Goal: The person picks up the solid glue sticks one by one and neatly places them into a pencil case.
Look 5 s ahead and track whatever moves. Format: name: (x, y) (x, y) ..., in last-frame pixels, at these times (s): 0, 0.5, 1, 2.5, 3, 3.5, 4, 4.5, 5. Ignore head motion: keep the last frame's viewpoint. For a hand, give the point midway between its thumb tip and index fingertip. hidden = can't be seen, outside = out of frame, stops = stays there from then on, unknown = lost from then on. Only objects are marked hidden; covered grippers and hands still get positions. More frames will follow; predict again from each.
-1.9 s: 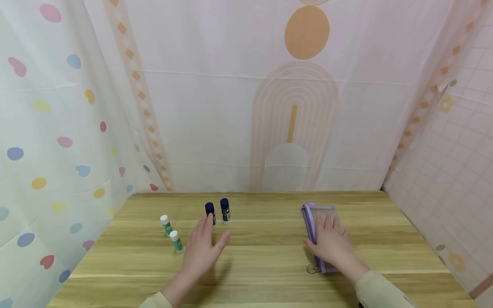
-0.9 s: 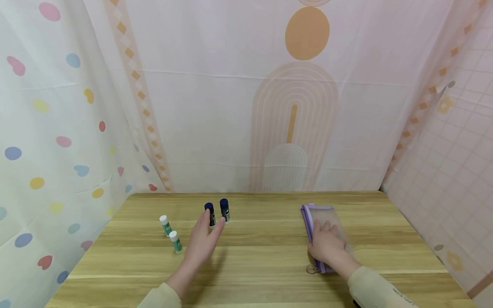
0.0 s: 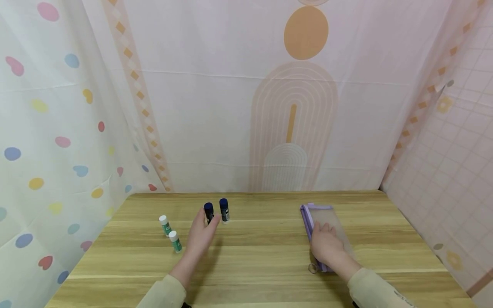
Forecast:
dark blue glue stick: (210, 214) (210, 214) (210, 214) (221, 224) (243, 226) (263, 229) (282, 231) (299, 234) (303, 234)
left hand: (199, 209) (197, 210) (197, 208) (209, 214) (230, 217) (250, 219) (269, 220) (285, 224) (291, 224)

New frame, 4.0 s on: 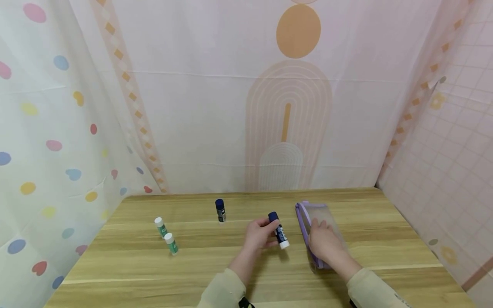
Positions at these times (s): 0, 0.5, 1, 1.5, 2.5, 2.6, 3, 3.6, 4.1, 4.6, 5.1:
dark blue glue stick: (279, 230) (295, 234) (300, 233) (301, 230) (306, 230) (307, 231) hidden hidden hidden hidden hidden
left hand: (266, 220) (282, 224) (288, 223) (287, 221) (293, 223) (293, 223) (294, 224) (290, 223) (285, 222) (281, 219) (271, 213)

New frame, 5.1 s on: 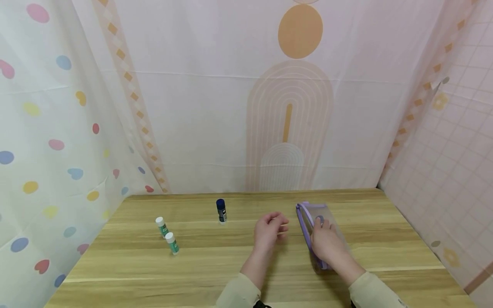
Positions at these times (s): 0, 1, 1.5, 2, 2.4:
left hand: (271, 214) (246, 200) (238, 197) (234, 195) (223, 194)

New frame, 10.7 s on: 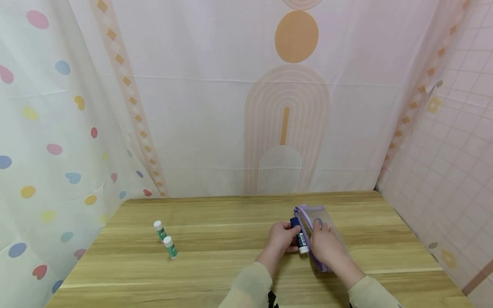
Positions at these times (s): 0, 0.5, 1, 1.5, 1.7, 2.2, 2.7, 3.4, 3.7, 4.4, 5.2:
left hand: (287, 226) (290, 226) (292, 227) (294, 228) (294, 229) (293, 228) (291, 228) (288, 227) (283, 226) (272, 219) (249, 214)

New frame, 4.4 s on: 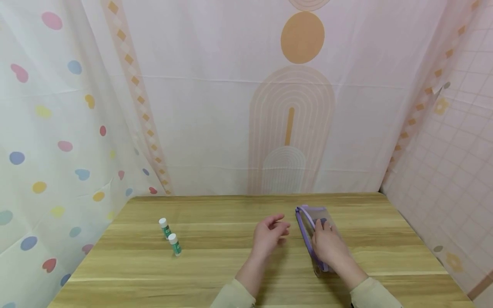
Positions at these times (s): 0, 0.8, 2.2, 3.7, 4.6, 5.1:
left hand: (275, 219) (252, 213) (205, 217) (161, 229) (165, 235) (165, 237)

